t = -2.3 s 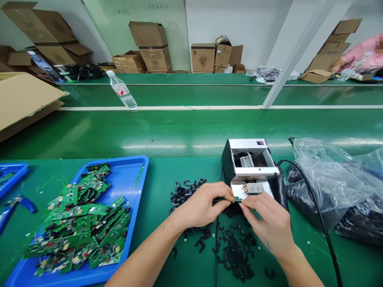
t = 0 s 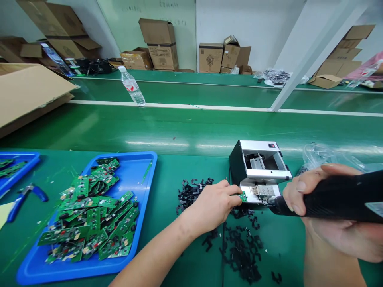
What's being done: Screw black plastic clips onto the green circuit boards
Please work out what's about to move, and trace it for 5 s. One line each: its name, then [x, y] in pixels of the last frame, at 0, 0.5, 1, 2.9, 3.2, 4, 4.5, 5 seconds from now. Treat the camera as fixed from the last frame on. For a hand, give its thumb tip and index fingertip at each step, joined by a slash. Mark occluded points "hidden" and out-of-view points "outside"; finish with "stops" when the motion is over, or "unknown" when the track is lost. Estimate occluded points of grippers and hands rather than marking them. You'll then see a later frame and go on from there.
black electric screwdriver: [335, 198] [328, 166] [327, 165] [340, 201] [343, 200] [332, 187] [331, 188] [338, 182]
green circuit board: [241, 197] [242, 197] [242, 196] [245, 197] [245, 197] [244, 196] [243, 196] [234, 191]
black plastic clip: [244, 197] [244, 197] [244, 196] [244, 197] [244, 197] [244, 196] [244, 196] [240, 190]
left hand: [234, 202]/[236, 206] [235, 202]/[237, 206] [234, 201]/[237, 205] [235, 203]/[235, 206] [233, 202]/[235, 206] [235, 202]/[236, 206] [234, 202]/[235, 207] [232, 195]/[237, 195]
right hand: outside/[331, 167] outside/[309, 142] outside/[304, 143] outside/[334, 170] unknown

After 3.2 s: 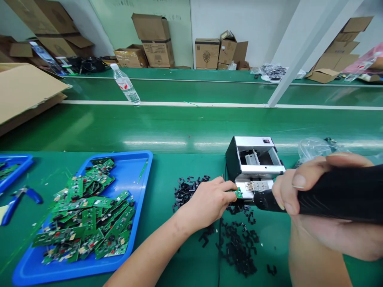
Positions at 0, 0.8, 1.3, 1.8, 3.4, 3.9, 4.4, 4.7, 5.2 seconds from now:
black electric screwdriver: [328, 194] [317, 180] [316, 181] [331, 176] [286, 201] stops
green circuit board: [238, 193] [236, 192] [235, 193] [226, 188] [210, 137] stops
green circuit board: hidden hidden hidden hidden [122, 198] [135, 185] [165, 186] [188, 186] [224, 207]
black plastic clip: [241, 193] [240, 192] [240, 193] [236, 186] hidden hidden hidden hidden hidden
black plastic clip: hidden hidden hidden hidden hidden [196, 224] [221, 217] [232, 214] [244, 215]
left hand: [230, 198]/[232, 202] [231, 199]/[233, 203] [230, 198]/[232, 203] [228, 192]/[233, 191] [125, 197]/[125, 194] [139, 186]/[139, 184] unknown

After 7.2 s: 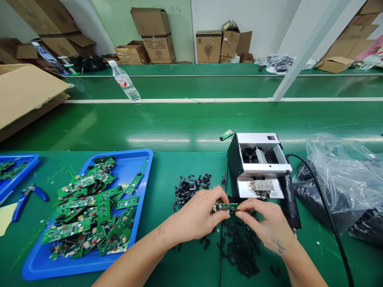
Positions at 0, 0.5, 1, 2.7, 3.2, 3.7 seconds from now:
black electric screwdriver: [290, 201] [290, 201] [290, 201] hidden [339, 194] hidden
green circuit board: [226, 208] [229, 205] [238, 199] [243, 191] stops
black plastic clip: [236, 210] [237, 206] [242, 197] [245, 190] stops
left hand: [228, 215]/[225, 208] [229, 209]/[229, 209] [233, 204]/[238, 208] [233, 199]/[236, 201] stops
right hand: [239, 211]/[238, 213] [242, 207]/[242, 210] [250, 204]/[247, 207] unknown

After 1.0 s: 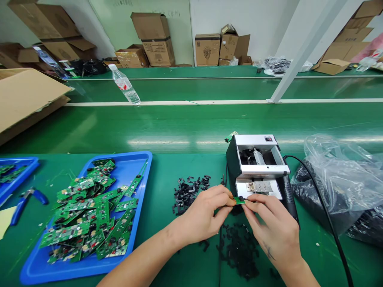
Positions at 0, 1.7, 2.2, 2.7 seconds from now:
black electric screwdriver: [288, 199] hidden [333, 195] hidden
green circuit board: [237, 200] [242, 193] stops

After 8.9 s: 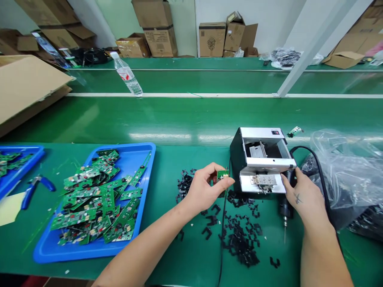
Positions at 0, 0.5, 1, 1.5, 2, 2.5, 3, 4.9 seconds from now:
green circuit board: [223, 175] [225, 178] [226, 185] [229, 201] [230, 199] [231, 200] [238, 199] [241, 185]
black plastic clip: hidden hidden [236, 206] [249, 206] [244, 204] [243, 203] [244, 198] [243, 185]
left hand: [234, 178]/[224, 180] [233, 179]/[224, 186] [232, 187]/[231, 183] [237, 206]/[234, 206] [234, 203]/[231, 201] [234, 203]/[232, 203] [236, 198]/[239, 205] [228, 190]/[237, 195]
right hand: [282, 173]/[290, 167] [243, 217]/[235, 217] [241, 212]/[238, 217] [256, 209]/[250, 211] [247, 207]/[244, 203] [246, 204]/[245, 206] [251, 201]/[247, 202] unknown

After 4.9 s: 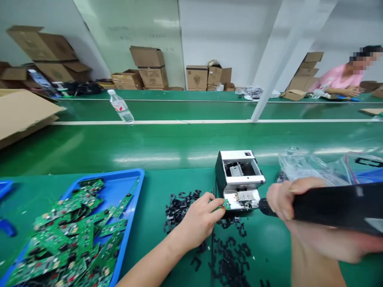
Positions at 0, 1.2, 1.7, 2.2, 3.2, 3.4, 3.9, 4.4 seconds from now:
black electric screwdriver: [326, 207] [272, 174] [263, 175] [300, 184] [309, 186] [298, 188] [293, 190] [286, 184]
right hand: outside/[283, 195] [313, 195]/[242, 171] [288, 200]/[235, 178] [342, 209]/[264, 180] [347, 213]/[267, 182] [330, 215]/[260, 183] [334, 217]/[255, 187] [320, 205]/[247, 180]

